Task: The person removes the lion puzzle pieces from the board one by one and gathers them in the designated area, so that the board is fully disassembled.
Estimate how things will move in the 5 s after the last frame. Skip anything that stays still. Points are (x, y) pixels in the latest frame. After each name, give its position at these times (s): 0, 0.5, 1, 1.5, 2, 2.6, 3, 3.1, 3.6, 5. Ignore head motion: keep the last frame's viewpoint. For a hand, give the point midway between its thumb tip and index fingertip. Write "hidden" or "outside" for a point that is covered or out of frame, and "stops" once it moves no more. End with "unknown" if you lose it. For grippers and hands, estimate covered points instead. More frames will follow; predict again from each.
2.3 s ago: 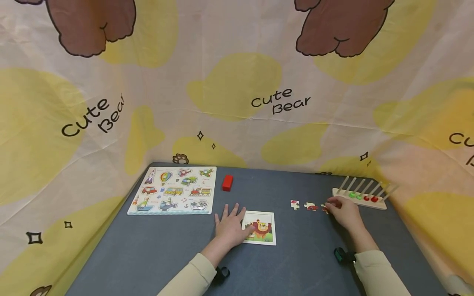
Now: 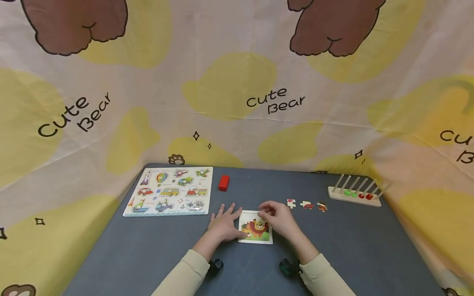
jigsaw piece with green leaves and orange mane edge: (246, 226) (246, 226) (246, 226) (246, 226) (246, 227) (247, 225) (247, 223) (247, 222) (253, 215) (283, 209)
right hand: (256, 212) (246, 218) (242, 223) (241, 226) (242, 225) (242, 224) (245, 220) (245, 219) (250, 213) (282, 207)

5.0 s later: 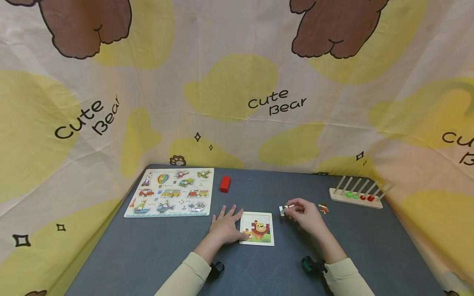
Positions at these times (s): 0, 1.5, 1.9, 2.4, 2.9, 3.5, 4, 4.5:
jigsaw piece with green leaves and orange mane edge: (284, 210) (294, 216) stops
right hand: (283, 208) (294, 216) (294, 215) (292, 212) (280, 213) (263, 219) (253, 224) (251, 226)

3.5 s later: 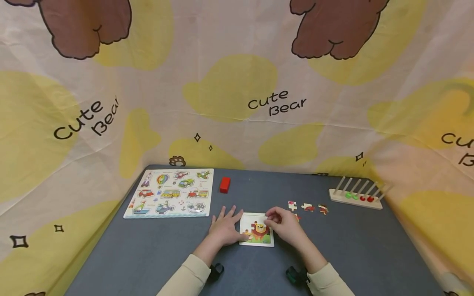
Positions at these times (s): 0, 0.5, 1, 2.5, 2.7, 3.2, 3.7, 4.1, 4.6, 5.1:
jigsaw piece with lion face and red mane: (257, 229) (255, 228) (256, 228) (257, 227) (257, 224) (265, 221) (276, 218) (284, 217) (294, 218) (305, 218)
right hand: (263, 220) (252, 225) (251, 226) (252, 220) (254, 219) (262, 215) (272, 213) (281, 212) (291, 212) (303, 214)

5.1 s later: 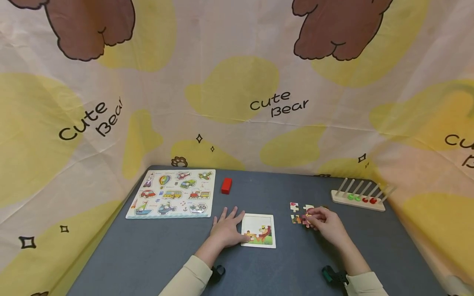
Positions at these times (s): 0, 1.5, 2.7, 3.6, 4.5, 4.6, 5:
right hand: (305, 215) (307, 210) (275, 218) (260, 232) (261, 229) (261, 230) (266, 223)

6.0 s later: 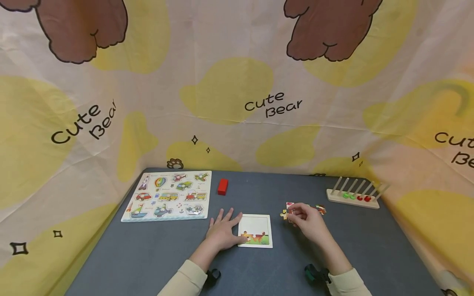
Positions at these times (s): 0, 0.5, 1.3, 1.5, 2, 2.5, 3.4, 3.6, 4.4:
jigsaw piece with yellow lion cheek and mane: (286, 215) (299, 213) (320, 212) (322, 216) (322, 221) stops
right hand: (285, 214) (299, 211) (320, 211) (323, 214) (325, 220) (325, 216) (298, 216) (294, 217) (278, 220)

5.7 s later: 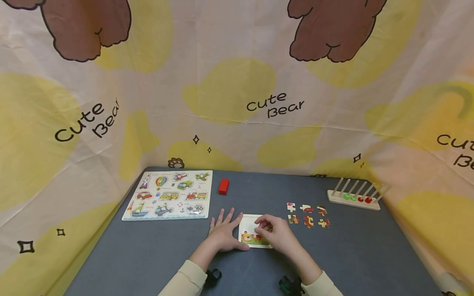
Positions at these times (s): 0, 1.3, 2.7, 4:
jigsaw corner piece with orange lion cub and grass: (247, 238) (246, 238) (249, 234) (283, 222)
right hand: (252, 228) (244, 238) (246, 232) (280, 218)

